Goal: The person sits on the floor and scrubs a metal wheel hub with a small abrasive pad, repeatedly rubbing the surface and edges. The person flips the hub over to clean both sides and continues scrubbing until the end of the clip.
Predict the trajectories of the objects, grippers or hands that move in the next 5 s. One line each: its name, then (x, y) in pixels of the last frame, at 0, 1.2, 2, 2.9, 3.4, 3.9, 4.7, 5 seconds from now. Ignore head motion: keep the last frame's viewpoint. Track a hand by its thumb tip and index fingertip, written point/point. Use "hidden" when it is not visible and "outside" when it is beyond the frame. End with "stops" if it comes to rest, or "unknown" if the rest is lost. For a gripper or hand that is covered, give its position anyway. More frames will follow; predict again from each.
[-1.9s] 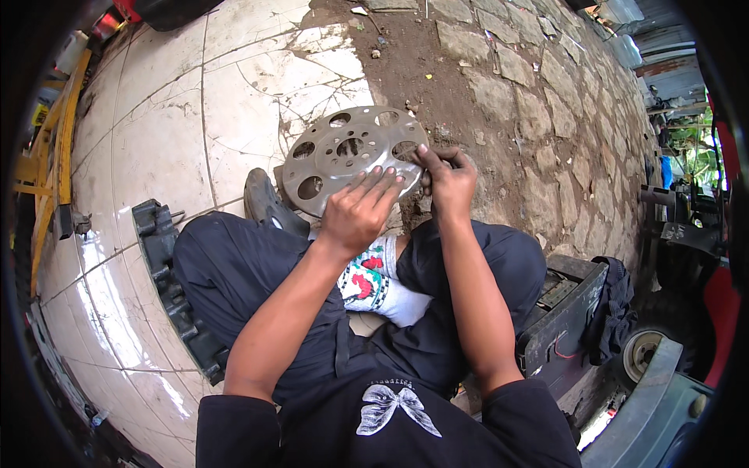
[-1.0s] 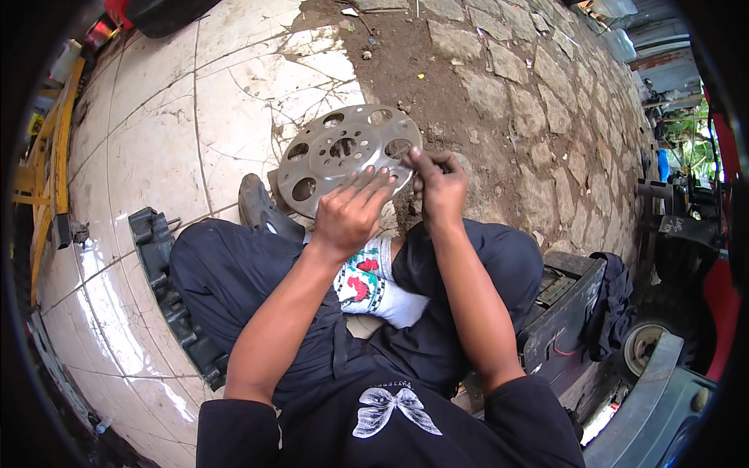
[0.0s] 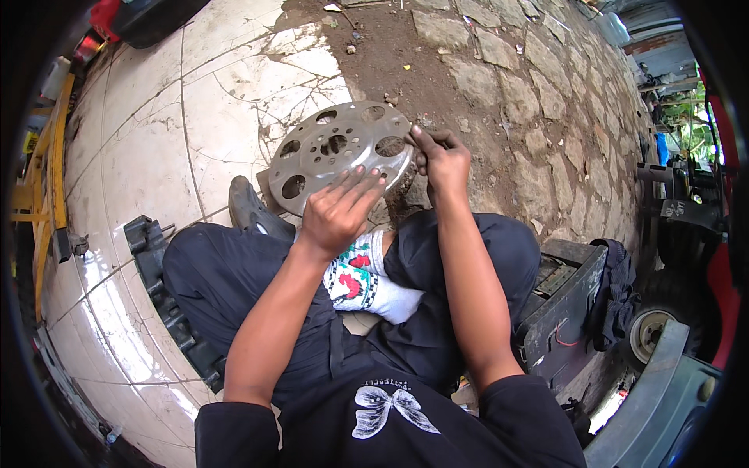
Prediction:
round perforated metal hub plate: (334, 146) (349, 149) (330, 155) (334, 148) (334, 148) (347, 154) (338, 155) (339, 152)
small dark abrasive pad: (415, 137) (422, 119) (364, 161) (428, 134) (411, 145) (399, 153) (397, 147) (384, 155)
left hand: (351, 202)/(376, 180) (342, 190)/(356, 167) (344, 180)/(348, 153) (339, 173)/(340, 151) (352, 182)/(353, 157) (362, 191)/(363, 165) (366, 187)/(364, 162) (364, 179)/(353, 147)
right hand: (408, 131)/(412, 138) (414, 119)/(411, 112) (379, 163)/(378, 147) (413, 138)/(417, 125) (405, 149)/(403, 129) (391, 150)/(401, 154) (379, 160)/(388, 159) (375, 156)/(384, 154)

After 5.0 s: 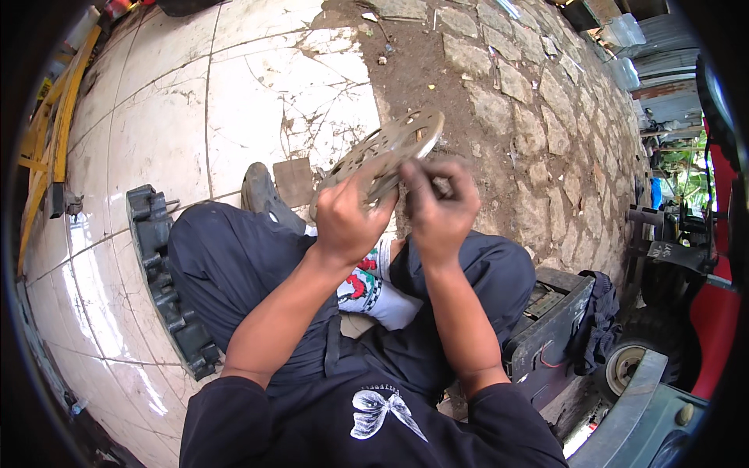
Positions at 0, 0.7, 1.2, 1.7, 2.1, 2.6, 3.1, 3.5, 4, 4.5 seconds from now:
round perforated metal hub plate: (373, 157) (368, 158) (364, 163) (368, 164) (370, 167) (364, 168) (356, 164) (349, 162) stops
small dark abrasive pad: (415, 167) (417, 173) (423, 169) (426, 179) (418, 191) (417, 207) (400, 195) (404, 185) (419, 171) (422, 177)
left hand: (392, 187)/(388, 155) (386, 193)/(385, 153) (384, 210)/(385, 176) (392, 224)/(396, 185) (399, 227)/(395, 182) (394, 229)/(389, 197) (386, 229)/(387, 201) (380, 224)/(380, 196) (382, 217)/(392, 194) (376, 222)/(386, 199)
right hand: (407, 166)/(415, 166) (396, 178)/(406, 176) (411, 173)/(418, 172) (420, 181)/(427, 175) (414, 195)/(418, 184) (412, 204)/(416, 195) (397, 196)/(402, 187) (404, 187)/(407, 179) (411, 172)/(415, 168) (409, 180)/(415, 175)

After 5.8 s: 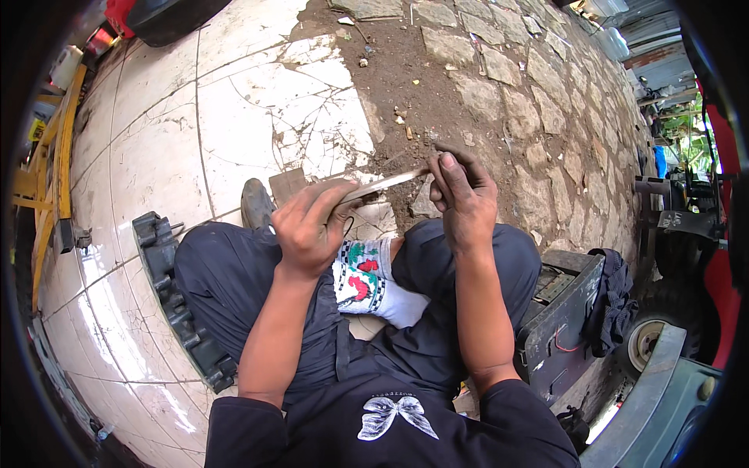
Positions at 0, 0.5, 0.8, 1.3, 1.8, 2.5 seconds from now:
small dark abrasive pad: (439, 161) (432, 172) (396, 190) (417, 192) (411, 204) (417, 196)
left hand: (344, 198)/(350, 181) (366, 215)/(377, 183) (379, 217)/(385, 185) (390, 228)/(397, 197) (388, 227)/(394, 192) (391, 231)/(397, 199)
right hand: (442, 153)/(431, 145) (433, 185)/(439, 163) (403, 204)/(410, 184) (427, 196)/(430, 184) (419, 206)/(424, 198) (422, 199)/(428, 193)

